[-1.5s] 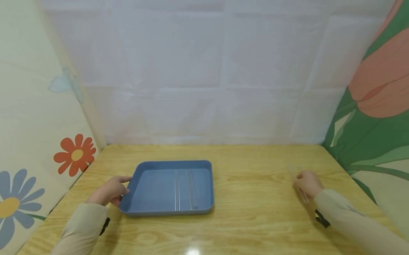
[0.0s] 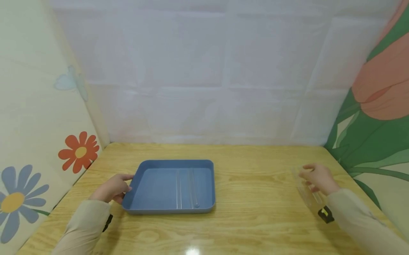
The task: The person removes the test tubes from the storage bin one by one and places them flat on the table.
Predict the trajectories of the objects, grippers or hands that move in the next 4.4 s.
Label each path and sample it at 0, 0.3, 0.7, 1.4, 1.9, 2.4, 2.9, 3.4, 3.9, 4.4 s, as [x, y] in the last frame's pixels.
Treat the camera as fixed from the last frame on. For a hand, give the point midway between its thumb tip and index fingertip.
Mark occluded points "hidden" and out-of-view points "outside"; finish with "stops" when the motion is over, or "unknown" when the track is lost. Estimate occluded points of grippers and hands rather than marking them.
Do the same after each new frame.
right hand: [295, 170] [290, 166] [281, 163] [270, 161] [263, 159] [258, 158] [250, 156] [241, 156] [233, 157] [224, 157]

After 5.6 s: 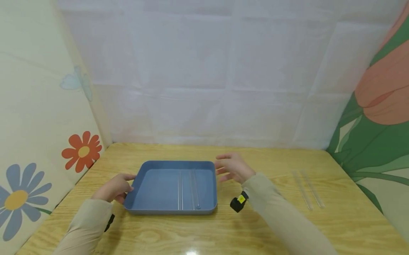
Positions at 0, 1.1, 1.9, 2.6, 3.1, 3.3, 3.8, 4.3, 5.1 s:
clear glass test tube: [196, 189] [196, 189] [196, 189] [195, 190] [200, 187] [199, 186] [203, 182] [213, 182] [224, 180]
right hand: [207, 161] [189, 174] [188, 181] [189, 184] [192, 180] [191, 178] [193, 178] [202, 179] [214, 172]

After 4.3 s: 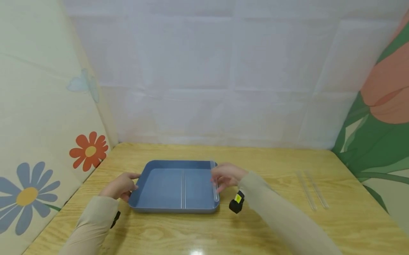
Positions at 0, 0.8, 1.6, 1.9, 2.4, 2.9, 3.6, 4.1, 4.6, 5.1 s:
clear glass test tube: [215, 181] [226, 179] [241, 180] [247, 179] [254, 179] [266, 180] [274, 181] [281, 182] [284, 184] [291, 188]
right hand: [204, 178] [216, 172] [230, 171] [236, 170] [244, 170] [255, 171] [265, 172] [270, 173] [274, 177] [281, 182]

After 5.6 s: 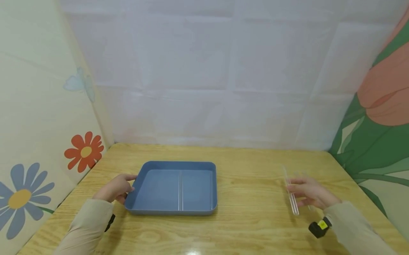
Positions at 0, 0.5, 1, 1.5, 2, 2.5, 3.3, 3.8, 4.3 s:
right hand: [281, 185] [283, 189] [285, 191] [281, 193] [282, 193] [285, 186] [273, 171] [257, 167] [248, 165]

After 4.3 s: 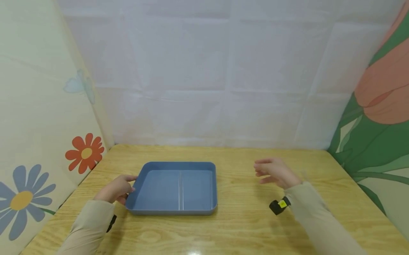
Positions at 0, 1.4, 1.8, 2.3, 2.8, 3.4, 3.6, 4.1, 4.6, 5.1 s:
clear glass test tube: [211, 189] [211, 189] [211, 189] [211, 189] [211, 189] [211, 189] [211, 189] [211, 189] [206, 189] [203, 187]
right hand: [247, 165] [214, 167] [208, 168] [201, 170] [198, 169] [195, 171] [192, 173] [193, 188] [194, 188] [192, 179]

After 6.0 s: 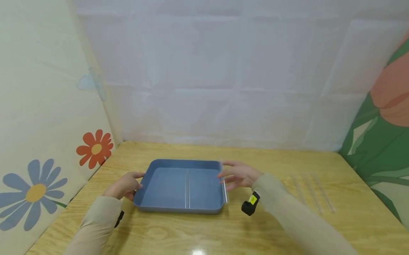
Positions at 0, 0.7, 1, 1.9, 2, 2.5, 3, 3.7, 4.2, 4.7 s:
clear glass test tube: [224, 182] [232, 180] [236, 179] [257, 181] [259, 181] [269, 181] [277, 183] [286, 188] [289, 186] [294, 191]
right hand: [214, 169] [223, 167] [227, 166] [248, 167] [250, 166] [259, 168] [266, 170] [275, 175] [278, 172] [281, 177]

